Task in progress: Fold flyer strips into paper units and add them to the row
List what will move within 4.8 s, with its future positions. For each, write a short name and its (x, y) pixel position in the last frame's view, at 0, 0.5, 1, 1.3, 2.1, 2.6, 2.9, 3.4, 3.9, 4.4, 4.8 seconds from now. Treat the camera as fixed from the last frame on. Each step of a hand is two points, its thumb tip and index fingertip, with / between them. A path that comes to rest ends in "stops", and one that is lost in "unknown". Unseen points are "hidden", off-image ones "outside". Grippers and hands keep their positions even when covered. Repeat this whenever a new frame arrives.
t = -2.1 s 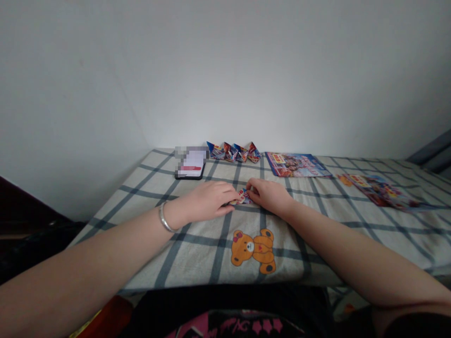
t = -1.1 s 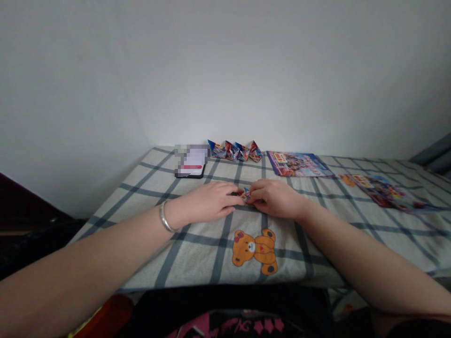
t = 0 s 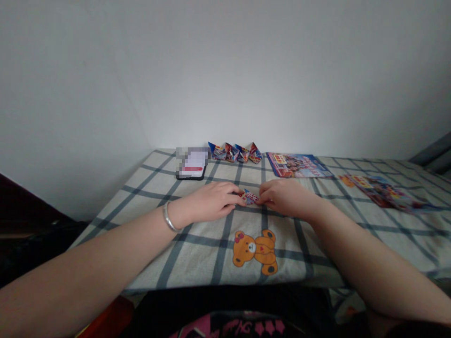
folded flyer paper unit: (249, 198) (249, 198) (249, 198) (249, 197) (245, 198) (245, 197) (242, 192) (244, 189) (247, 188) (245, 192) (242, 194)
left hand: (233, 205)/(245, 205) (233, 204)/(246, 205) (232, 204)/(246, 205) (232, 204)/(245, 206) (234, 202)/(241, 197) (235, 200)/(241, 198) (233, 199)/(242, 193) (234, 199)/(243, 196) (233, 198)/(243, 192) (237, 196)/(242, 192) (238, 193)/(240, 179)
right hand: (267, 201)/(259, 207) (270, 202)/(263, 207) (272, 202)/(265, 206) (270, 201)/(265, 205) (251, 201)/(249, 197) (252, 200)/(252, 198) (252, 194)/(251, 195) (251, 192)/(249, 191) (254, 190)/(247, 179) (251, 192)/(245, 181) (245, 194)/(242, 186)

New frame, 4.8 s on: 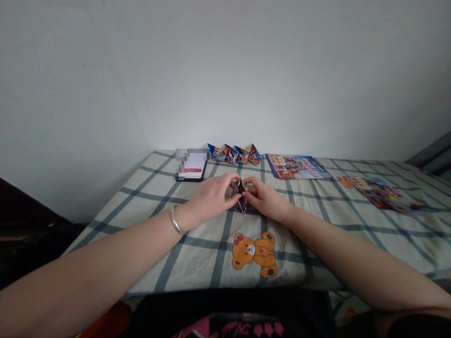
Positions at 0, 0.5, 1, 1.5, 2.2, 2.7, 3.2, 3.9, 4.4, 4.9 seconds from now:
folded flyer paper unit: (242, 195) (242, 196) (242, 198) (242, 200) (242, 201) (240, 199) (244, 189) stops
left hand: (237, 194)/(240, 181) (237, 194)/(242, 183) (236, 195)/(243, 187) (235, 198)/(244, 192) (235, 200)/(245, 195) (235, 200)/(245, 191) (238, 193)/(235, 190) (237, 191)/(234, 193) (234, 188)/(236, 186) (239, 190)/(240, 182)
right hand: (244, 195)/(241, 188) (246, 195)/(242, 187) (248, 195)/(242, 190) (249, 197)/(242, 194) (250, 197)/(243, 195) (247, 199)/(241, 187) (244, 199)/(243, 177) (247, 194)/(245, 195) (249, 190)/(245, 179) (243, 196)/(242, 179)

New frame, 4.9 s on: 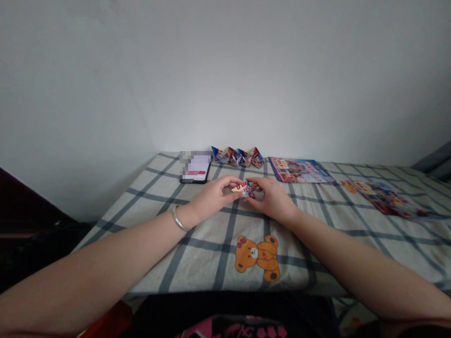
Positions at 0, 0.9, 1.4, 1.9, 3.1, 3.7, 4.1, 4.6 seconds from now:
folded flyer paper unit: (245, 190) (245, 194) (244, 196) (246, 196) (239, 195) (243, 198) stops
left hand: (242, 192)/(243, 184) (239, 192)/(247, 185) (237, 195)/(244, 189) (240, 195)/(249, 189) (239, 187)/(245, 186) (241, 191)/(247, 190) (241, 194)/(249, 187) (239, 200)/(246, 193)
right hand: (246, 198)/(245, 181) (251, 194)/(244, 183) (253, 191)/(243, 185) (249, 197)/(244, 187) (250, 200)/(243, 198) (253, 202)/(245, 200) (255, 197)/(254, 199) (254, 195)/(248, 193)

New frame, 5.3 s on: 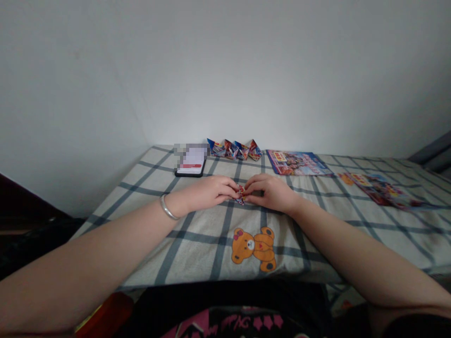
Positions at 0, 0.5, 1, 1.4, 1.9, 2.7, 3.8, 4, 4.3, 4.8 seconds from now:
left hand: (230, 196)/(239, 202) (236, 191)/(240, 183) (239, 191)/(243, 182) (239, 190)/(239, 188) (242, 194)/(235, 195) (240, 189)/(235, 193) (239, 191)/(230, 192) (238, 190)/(232, 192) (240, 191)/(231, 191) (238, 189)/(237, 185)
right hand: (245, 199)/(244, 197) (241, 204)/(241, 187) (241, 202)/(241, 193) (245, 192)/(247, 193) (243, 193)/(249, 195) (241, 191)/(246, 194) (245, 188)/(246, 189) (245, 188)/(244, 189) (246, 188)/(246, 189) (245, 188)/(243, 187)

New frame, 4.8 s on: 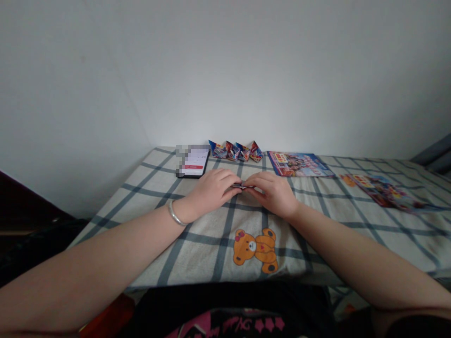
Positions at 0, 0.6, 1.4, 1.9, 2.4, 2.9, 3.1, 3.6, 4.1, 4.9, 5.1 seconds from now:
folded flyer paper unit: (244, 188) (242, 190) (244, 190) (244, 188) (244, 180) (243, 179) (243, 178) (243, 175) (243, 175) (244, 188) (243, 189)
left hand: (240, 190)/(238, 186) (241, 191)/(236, 193) (238, 191)/(239, 194) (238, 190)/(240, 192) (233, 184)/(237, 182) (231, 182)/(239, 170) (229, 180)/(239, 169) (226, 176)/(235, 168) (225, 174)/(233, 168) (236, 183)/(233, 187) (237, 185)/(231, 189)
right hand: (247, 189)/(245, 188) (246, 192)/(243, 193) (248, 196)/(246, 195) (245, 194)/(245, 193) (255, 187)/(252, 184) (257, 182)/(257, 175) (259, 179)/(259, 173) (261, 176)/(265, 170) (264, 174)/(267, 168) (253, 177)/(250, 182) (248, 190)/(251, 190)

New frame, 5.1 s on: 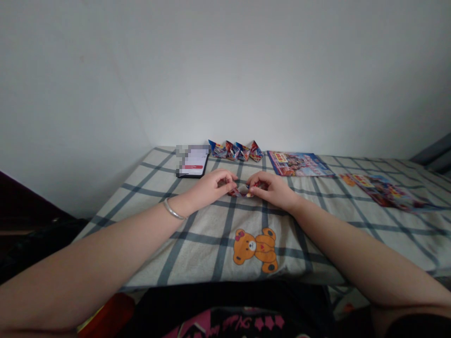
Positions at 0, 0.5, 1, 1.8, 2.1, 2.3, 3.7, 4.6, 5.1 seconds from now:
left hand: (236, 185)/(230, 189) (232, 182)/(234, 184) (240, 189)/(231, 190) (238, 191)/(230, 192) (237, 192)/(229, 193) (237, 193)/(229, 192) (236, 196)/(244, 198) (227, 196)/(237, 193) (222, 191)/(219, 195)
right hand: (248, 190)/(251, 190) (248, 186)/(253, 191) (248, 187)/(251, 191) (246, 192)/(254, 194) (246, 193)/(253, 195) (246, 193)/(254, 195) (257, 198)/(247, 203) (258, 191)/(252, 195) (265, 189)/(256, 191)

